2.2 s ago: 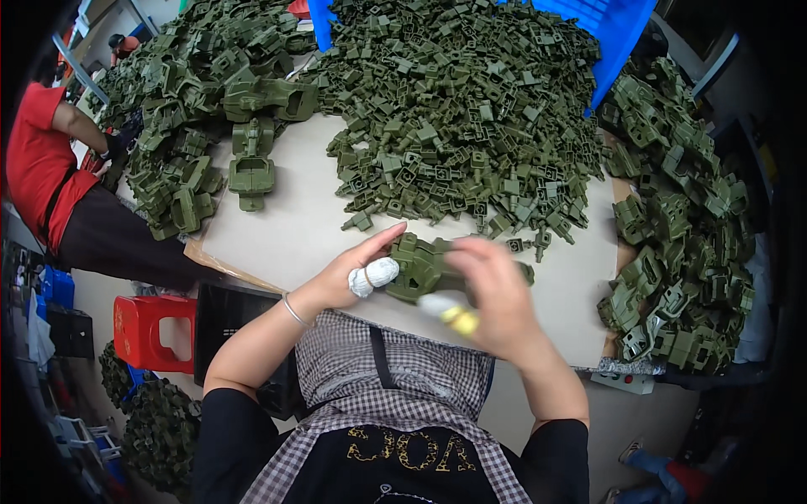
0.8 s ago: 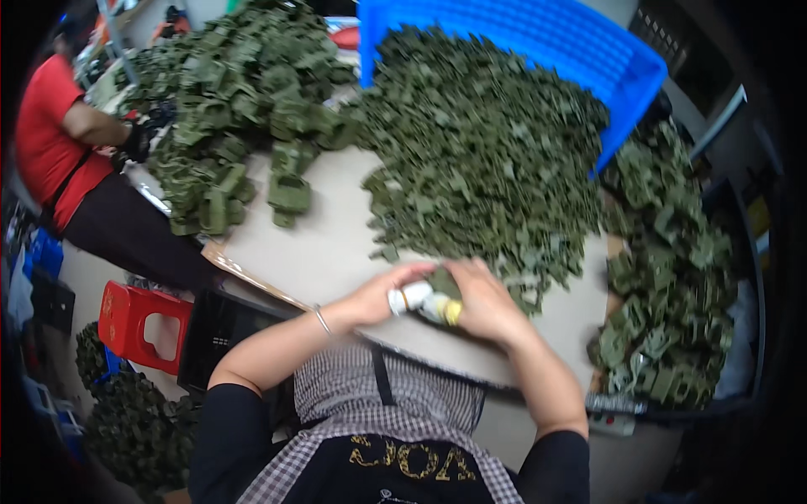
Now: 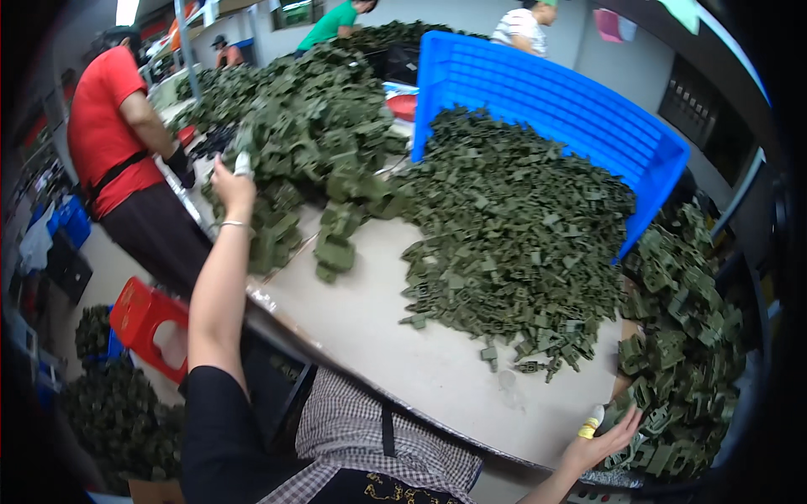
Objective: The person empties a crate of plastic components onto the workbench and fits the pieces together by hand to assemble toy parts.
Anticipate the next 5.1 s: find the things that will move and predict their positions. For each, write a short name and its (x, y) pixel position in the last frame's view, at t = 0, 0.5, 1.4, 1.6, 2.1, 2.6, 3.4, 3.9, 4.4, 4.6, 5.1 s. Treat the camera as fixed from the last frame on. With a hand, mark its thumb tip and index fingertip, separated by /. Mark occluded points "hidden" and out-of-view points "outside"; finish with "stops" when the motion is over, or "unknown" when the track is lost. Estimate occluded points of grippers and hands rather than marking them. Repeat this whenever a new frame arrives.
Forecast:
green toy body half-shell: (617, 413) (621, 408) (501, 387) (487, 393) (446, 409) (453, 404) (394, 408) (410, 395) (417, 412) (420, 432) (442, 450)
green toy body half-shell: (627, 420) (627, 420) (519, 391) (505, 398) (460, 416) (465, 411) (592, 362) (587, 385) stops
small green plastic connector: (530, 367) (530, 367) (530, 367) (530, 367) (530, 367) (530, 367) (530, 367) (505, 371) hidden hidden hidden
left hand: (239, 155)/(214, 152) (244, 162)/(215, 157) (479, 358)/(513, 359) (474, 371)/(495, 357) (420, 357)/(434, 342) (435, 360)/(441, 339) (383, 362)/(414, 374) (392, 357)/(424, 387) (416, 431)/(423, 386) (415, 455)/(426, 402) (420, 480)/(441, 421)
right hand: (599, 412)/(631, 403) (593, 444)/(622, 429) (503, 431)/(515, 416) (524, 416)/(534, 382) (480, 402)/(527, 364) (456, 398)/(510, 360) (576, 370)/(593, 353) (501, 393)/(513, 385) (437, 428)/(448, 426) (436, 434)/(446, 430) (438, 461)/(451, 454)

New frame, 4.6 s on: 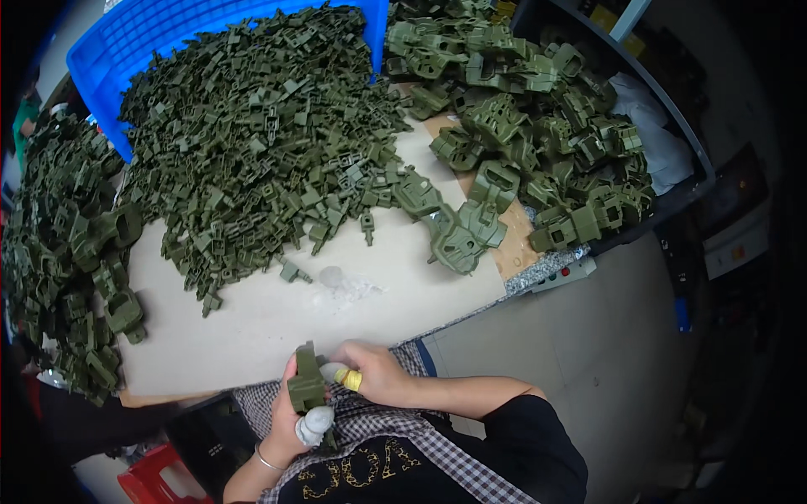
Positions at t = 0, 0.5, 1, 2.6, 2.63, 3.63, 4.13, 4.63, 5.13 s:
green toy body half-shell: (309, 391) (343, 398) (368, 414) (330, 333) (338, 338) (350, 329) (234, 357) (246, 348) (249, 359)
green toy body half-shell: (429, 212) (429, 212) (429, 212) (429, 212) (429, 212) (429, 212) (429, 212) (382, 273) (271, 348)
left hand: (332, 408)/(296, 354) (358, 428)/(314, 366) (364, 442)/(359, 415) (315, 399)/(278, 351) (320, 404)/(276, 352) (325, 390)/(292, 340) (222, 373)/(240, 328) (204, 364)/(247, 312) (229, 377)/(244, 319)
right hand: (329, 375)/(335, 362) (361, 393)/(364, 377) (372, 403)/(359, 386) (332, 388)/(321, 360) (334, 390)/(327, 354) (313, 375)/(300, 350) (418, 291)/(465, 245) (424, 342)/(441, 278) (317, 404)/(307, 330)

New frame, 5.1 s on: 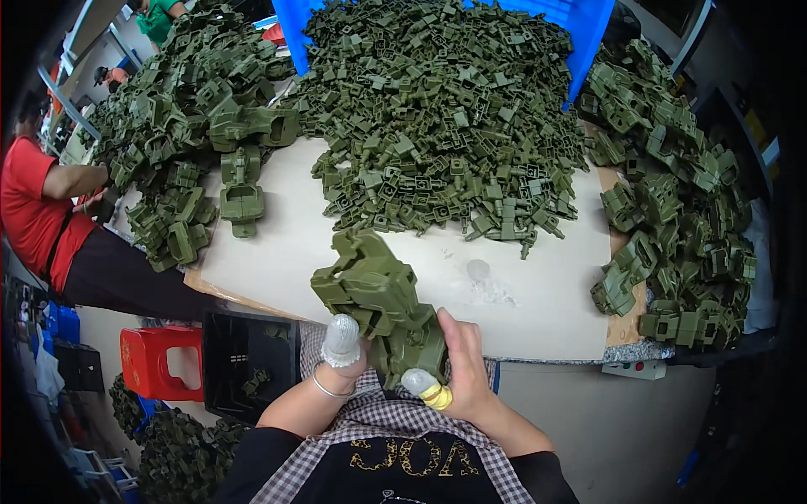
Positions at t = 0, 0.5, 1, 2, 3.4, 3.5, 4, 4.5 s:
green toy body half-shell: (366, 309) (370, 305) (375, 295) (388, 277) (372, 278) (355, 286) (406, 295) (406, 297)
green toy body half-shell: (401, 309) (398, 303) (406, 289) (423, 274) (386, 267) (365, 273) (410, 280) (410, 281)
left hand: (343, 317)/(374, 269) (357, 307)/(394, 268) (383, 290)/(399, 268) (400, 287)/(402, 259) (398, 285)/(404, 258) (367, 280)/(378, 251) (401, 311)/(397, 263) (430, 293)/(433, 268)
right hand: (406, 378)/(443, 308) (405, 375)/(433, 309) (408, 357)/(437, 292) (405, 345)/(443, 280) (411, 332)/(427, 265) (420, 327)/(451, 263) (451, 313)/(456, 255) (442, 311)/(447, 260)

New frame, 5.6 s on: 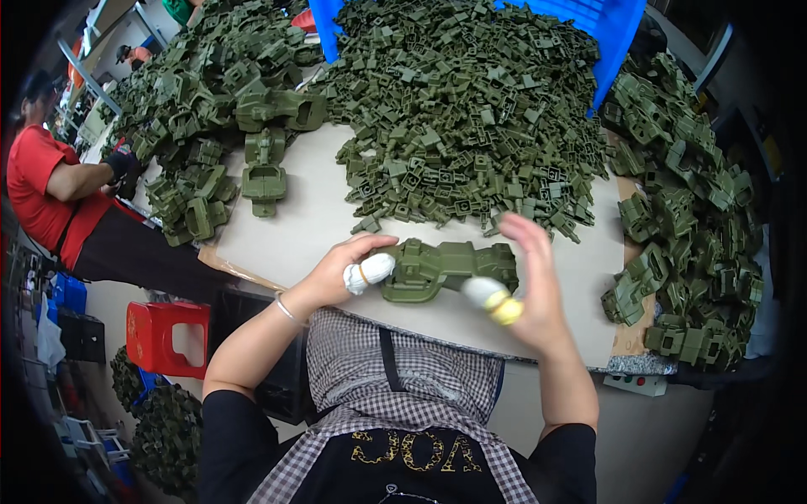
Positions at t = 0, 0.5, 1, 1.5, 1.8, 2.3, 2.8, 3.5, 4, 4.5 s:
green toy body half-shell: (448, 272) (454, 281) (447, 284) (175, 41) hidden hidden hidden hidden hidden hidden
green toy body half-shell: (450, 257) (457, 265) (449, 270) (182, 30) hidden hidden hidden hidden hidden hidden
green toy body half-shell: (629, 281) (629, 281) (629, 281) (634, 285) (637, 286) (556, 288) (477, 319) (342, 275) (373, 265) (403, 336)
green toy body half-shell: (641, 290) (641, 290) (641, 290) (647, 292) (650, 294) (570, 298) (502, 322) (589, 278) (589, 270) (589, 270)
small green plastic connector: hidden hidden hidden hidden hidden hidden hidden (475, 233) (475, 235) (436, 320)
left hand: (388, 276)/(396, 243) (411, 288)/(413, 256) (415, 297)/(426, 258) (165, 65)/(140, 71) (254, 103)/(238, 85) (456, 302)/(461, 250) (489, 341)/(481, 273) (335, 246)/(337, 227) (346, 206)/(377, 211) (415, 343)/(421, 293)
right hand: (474, 287)/(504, 225) (436, 289)/(440, 236) (436, 303)/(440, 245) (598, 291)/(635, 264) (627, 311)/(651, 298) (544, 343)/(575, 314) (487, 324)/(520, 278) (584, 265)/(608, 231) (487, 260)/(492, 250) (444, 337)/(445, 327)

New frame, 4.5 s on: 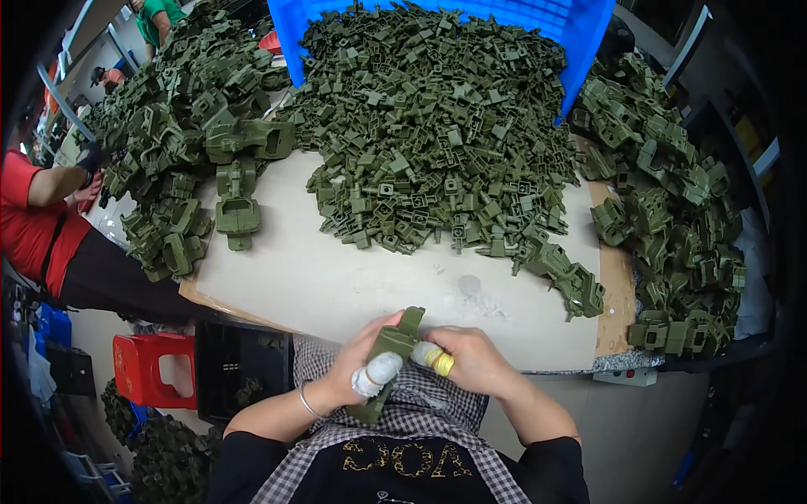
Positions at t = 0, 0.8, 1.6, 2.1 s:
green toy body half-shell: (387, 359) (424, 403) (305, 277) (365, 261)
small green plastic connector: hidden hidden (405, 203) (397, 319)
left hand: (399, 365)/(400, 317) (408, 417)/(421, 397) (276, 319)/(323, 315) (351, 329)/(365, 300)
right hand: (427, 357)/(427, 347) (434, 398)/(428, 383) (408, 218)/(402, 201) (409, 344)/(408, 325)

